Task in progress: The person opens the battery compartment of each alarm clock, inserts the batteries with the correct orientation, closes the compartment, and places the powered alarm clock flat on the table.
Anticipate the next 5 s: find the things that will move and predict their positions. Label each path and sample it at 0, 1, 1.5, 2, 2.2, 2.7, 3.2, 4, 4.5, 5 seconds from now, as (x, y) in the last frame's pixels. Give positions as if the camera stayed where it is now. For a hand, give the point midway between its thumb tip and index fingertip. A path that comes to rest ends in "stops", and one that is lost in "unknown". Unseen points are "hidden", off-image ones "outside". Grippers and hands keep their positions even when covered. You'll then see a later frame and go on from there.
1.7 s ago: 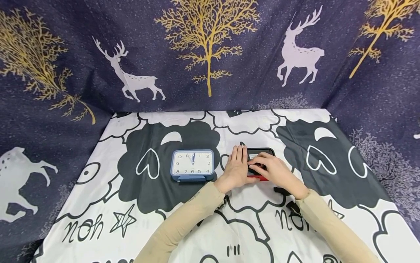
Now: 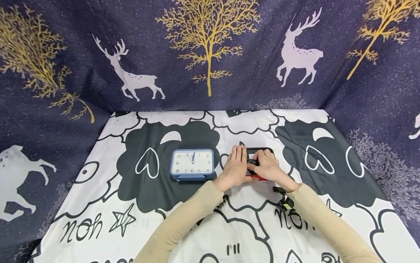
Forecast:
right hand: (251, 163) (250, 164) (250, 165) (251, 165) (251, 165) (252, 166) (257, 171) (276, 185) (280, 195) (280, 194)

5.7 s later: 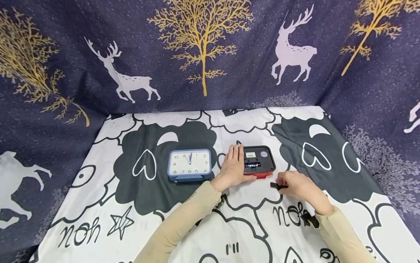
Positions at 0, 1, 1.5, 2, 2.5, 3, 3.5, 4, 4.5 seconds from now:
black battery cover: (278, 186) (273, 174) (258, 169) (252, 167) stops
right hand: (280, 192) (273, 177) (260, 170) (255, 169) (255, 168) (255, 168) (256, 170) (254, 168) (253, 167)

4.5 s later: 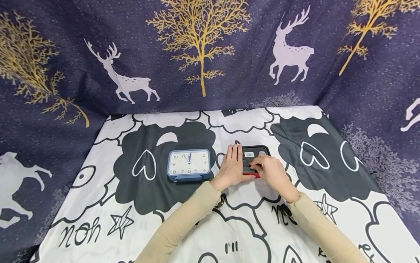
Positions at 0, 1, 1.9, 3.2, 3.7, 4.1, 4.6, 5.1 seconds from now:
left hand: (247, 160) (247, 160) (248, 161) (248, 161) (246, 159) (239, 154) (233, 158) (235, 160)
right hand: (252, 167) (254, 167) (255, 167) (256, 166) (268, 151) (273, 151) (270, 155) (268, 158)

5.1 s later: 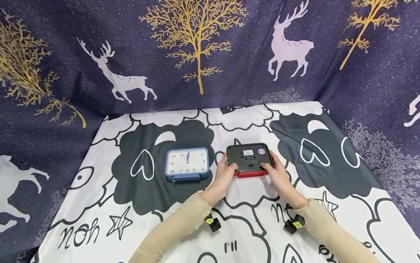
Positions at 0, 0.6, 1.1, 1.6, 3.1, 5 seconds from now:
red alarm clock: (250, 159) (250, 158) (251, 156) (250, 153) (251, 147) (242, 157)
left hand: (233, 158) (233, 157) (233, 156) (236, 154) (235, 139) (240, 150)

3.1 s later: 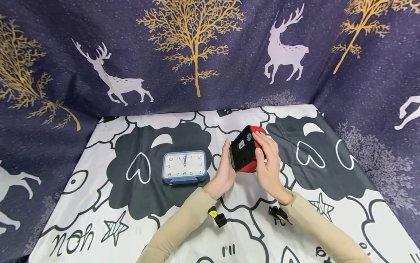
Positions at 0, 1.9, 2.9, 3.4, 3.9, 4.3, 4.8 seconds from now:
red alarm clock: (248, 149) (240, 159) (246, 161) (247, 161) (250, 162) (247, 160) (246, 160)
left hand: (232, 141) (238, 153) (239, 153) (223, 153) (237, 162) (235, 162) (233, 164)
right hand: (254, 142) (259, 148) (261, 155) (265, 150) (267, 149) (266, 146) (263, 147)

